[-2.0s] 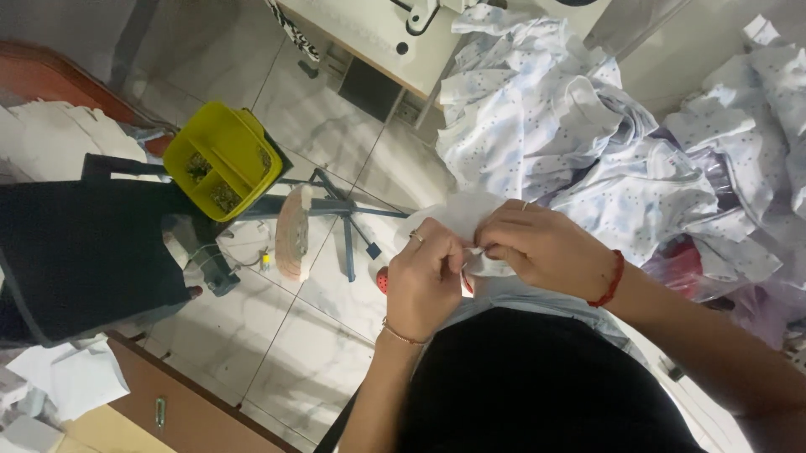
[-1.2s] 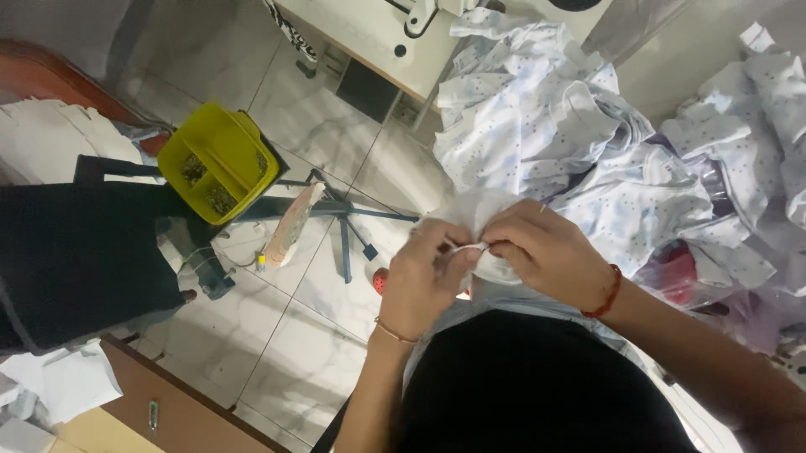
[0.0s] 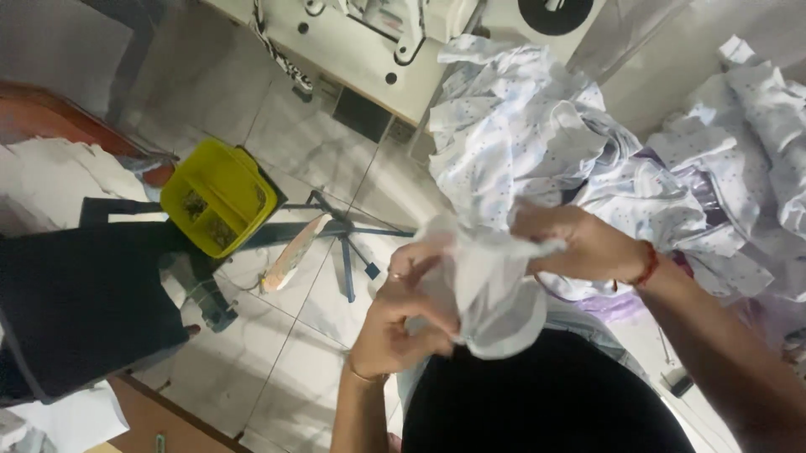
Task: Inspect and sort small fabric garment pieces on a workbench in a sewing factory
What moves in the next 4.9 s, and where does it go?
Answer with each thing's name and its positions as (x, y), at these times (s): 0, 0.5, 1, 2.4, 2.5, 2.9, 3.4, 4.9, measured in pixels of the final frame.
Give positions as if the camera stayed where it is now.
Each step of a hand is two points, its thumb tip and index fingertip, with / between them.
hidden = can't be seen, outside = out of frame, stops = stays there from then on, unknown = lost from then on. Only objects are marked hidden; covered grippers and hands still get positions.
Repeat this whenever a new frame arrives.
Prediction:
white baby garment with blue dots: (491, 279) (516, 239) (568, 195) (566, 186) (567, 192) (576, 187) (572, 191) (507, 222)
left hand: (447, 326)/(452, 317) (461, 224)/(448, 217) (508, 154)/(505, 127) (521, 200)/(507, 196) (509, 194)/(500, 194) (588, 235)/(581, 224) (608, 234)/(614, 211) (491, 232)/(491, 223)
right hand: (521, 279)/(507, 249) (575, 284)/(590, 281) (627, 202)/(652, 192) (595, 206)/(618, 195) (606, 208)/(622, 201) (625, 219)/(631, 220) (610, 236)/(610, 229) (508, 228)/(507, 237)

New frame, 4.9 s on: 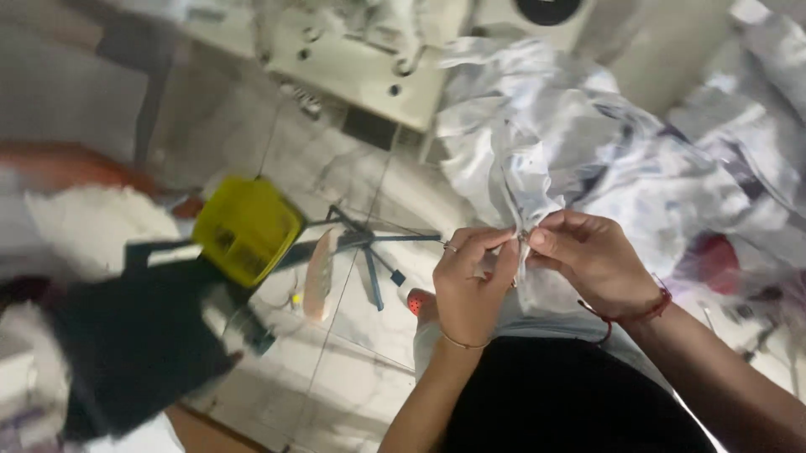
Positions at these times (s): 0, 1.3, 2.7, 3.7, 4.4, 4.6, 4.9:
white baby garment with blue dots: (529, 226) (234, 391) (253, 384) (237, 392) (250, 375) stops
left hand: (513, 240)/(513, 231) (245, 406)/(250, 401) (260, 403)/(265, 395) (243, 410)/(248, 401) (226, 378)/(234, 378) stops
right hand: (530, 231)/(531, 240) (208, 230)/(214, 228) (275, 236)/(285, 231) (216, 363)/(230, 356) (241, 369)/(255, 358) (236, 368)/(253, 357) (240, 362)/(260, 352)

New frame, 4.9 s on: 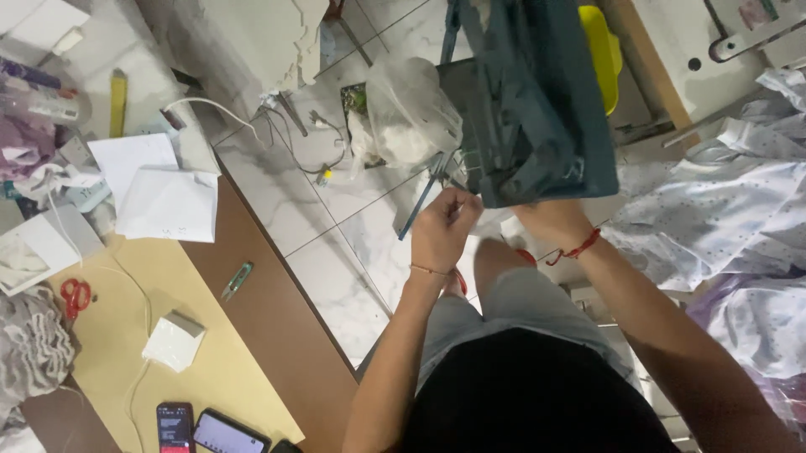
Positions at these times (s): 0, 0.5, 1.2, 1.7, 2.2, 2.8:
white baby garment with blue dots: (494, 219) (491, 211) (489, 215) (551, 210) (750, 300) outside
left hand: (474, 204)/(474, 209) (472, 205)/(469, 208) (470, 203)/(472, 203) (549, 244)/(545, 234) outside outside
right hand: (486, 201)/(497, 205) (487, 195)/(510, 205) (486, 191)/(525, 213) (555, 233)/(547, 224) (732, 290)/(709, 276) outside

